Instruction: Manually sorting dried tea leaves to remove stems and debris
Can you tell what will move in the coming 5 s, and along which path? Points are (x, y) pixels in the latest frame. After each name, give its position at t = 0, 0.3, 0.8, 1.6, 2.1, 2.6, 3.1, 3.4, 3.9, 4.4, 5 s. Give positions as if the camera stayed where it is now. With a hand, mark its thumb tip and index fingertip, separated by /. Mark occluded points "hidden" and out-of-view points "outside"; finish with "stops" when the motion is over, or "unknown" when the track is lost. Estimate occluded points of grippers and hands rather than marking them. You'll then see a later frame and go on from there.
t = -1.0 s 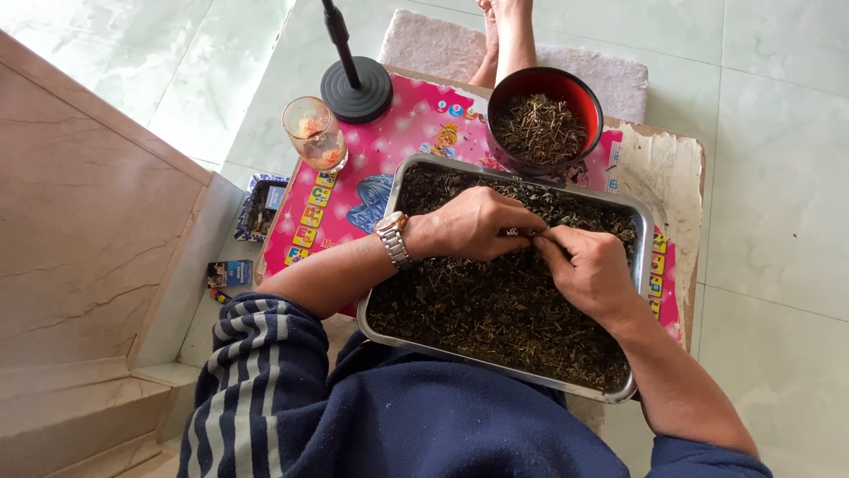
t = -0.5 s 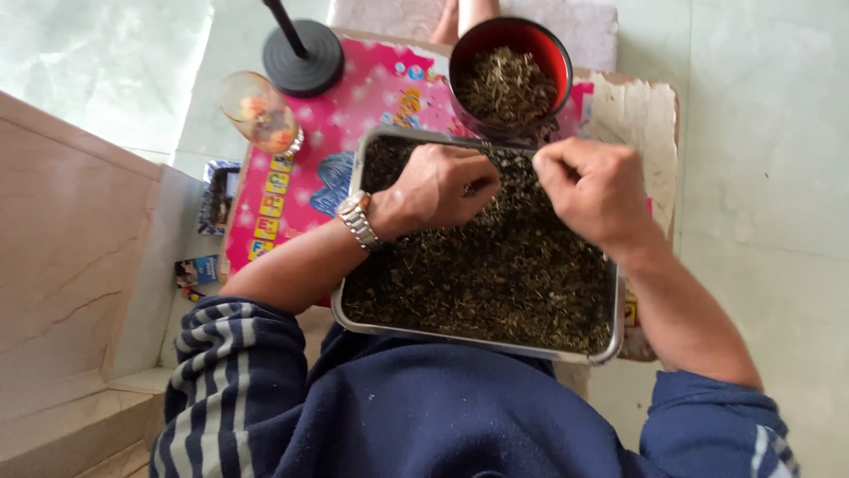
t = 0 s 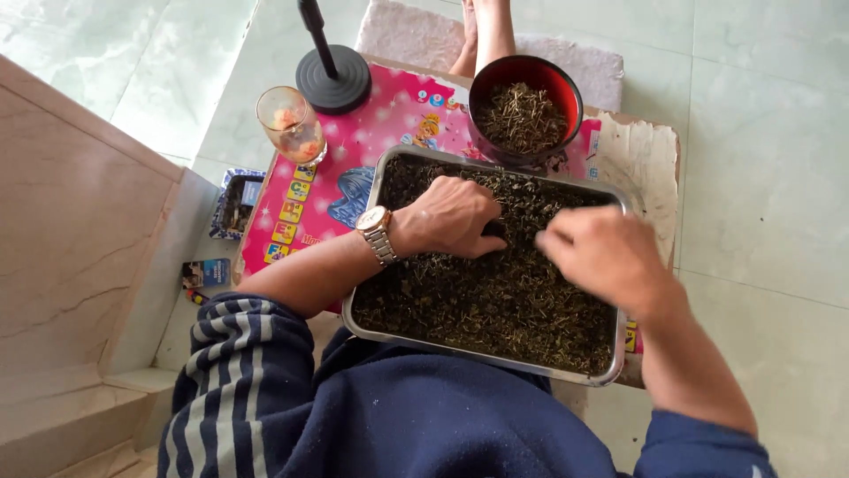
pinch of dried tea leaves: hidden (506, 253) (505, 239) (512, 244) (506, 243) (500, 242) (512, 233) (505, 239) (494, 248) stops
left hand: (501, 246)/(484, 224) (490, 261)/(496, 243) (496, 235)/(496, 233) (512, 244)/(509, 238) (486, 250)/(485, 234) (490, 252)/(505, 227) (496, 234)/(502, 229) (485, 226)/(485, 216) (481, 253)/(486, 246) (470, 251)/(477, 232) (480, 239)/(479, 234)
right hand: (546, 232)/(542, 234) (515, 271)/(519, 258) (510, 249)/(514, 244) (512, 247)/(507, 237) (531, 238)/(525, 217) (510, 256)/(513, 236) (519, 245)/(515, 227) (514, 242)/(512, 223) (500, 258)/(500, 238) (493, 261)/(509, 238) (504, 256)/(507, 241)

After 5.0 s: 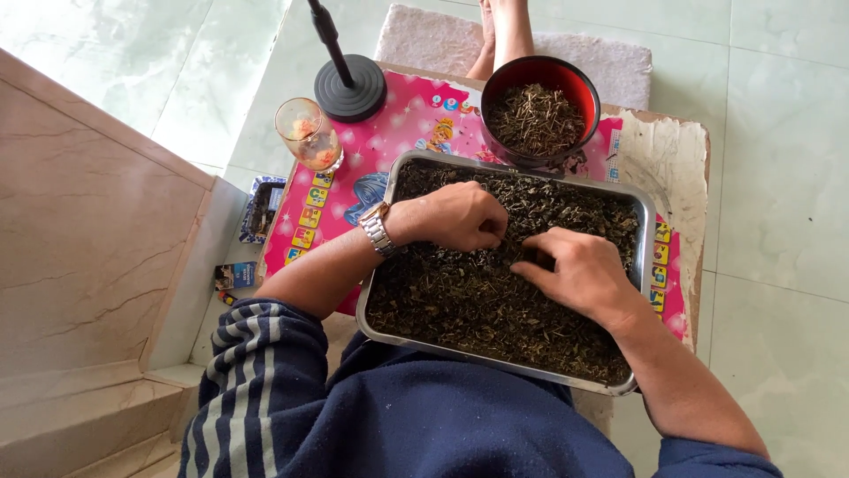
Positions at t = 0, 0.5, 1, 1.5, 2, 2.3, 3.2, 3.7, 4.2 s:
left hand: (497, 245)/(495, 239) (497, 243)/(495, 240) (506, 236)/(507, 235) (502, 178)/(501, 187) (491, 205)/(491, 223) (485, 228)/(482, 235) (468, 221)/(487, 228) (470, 226)/(475, 230) (516, 234)/(511, 239)
right hand: (521, 261)/(524, 247) (528, 250)/(526, 245) (515, 254)/(519, 236) (520, 252)/(523, 239) (564, 223)/(562, 217) (562, 224)/(558, 220) (545, 233)/(543, 227) (543, 232)/(541, 228) (533, 237)/(532, 231)

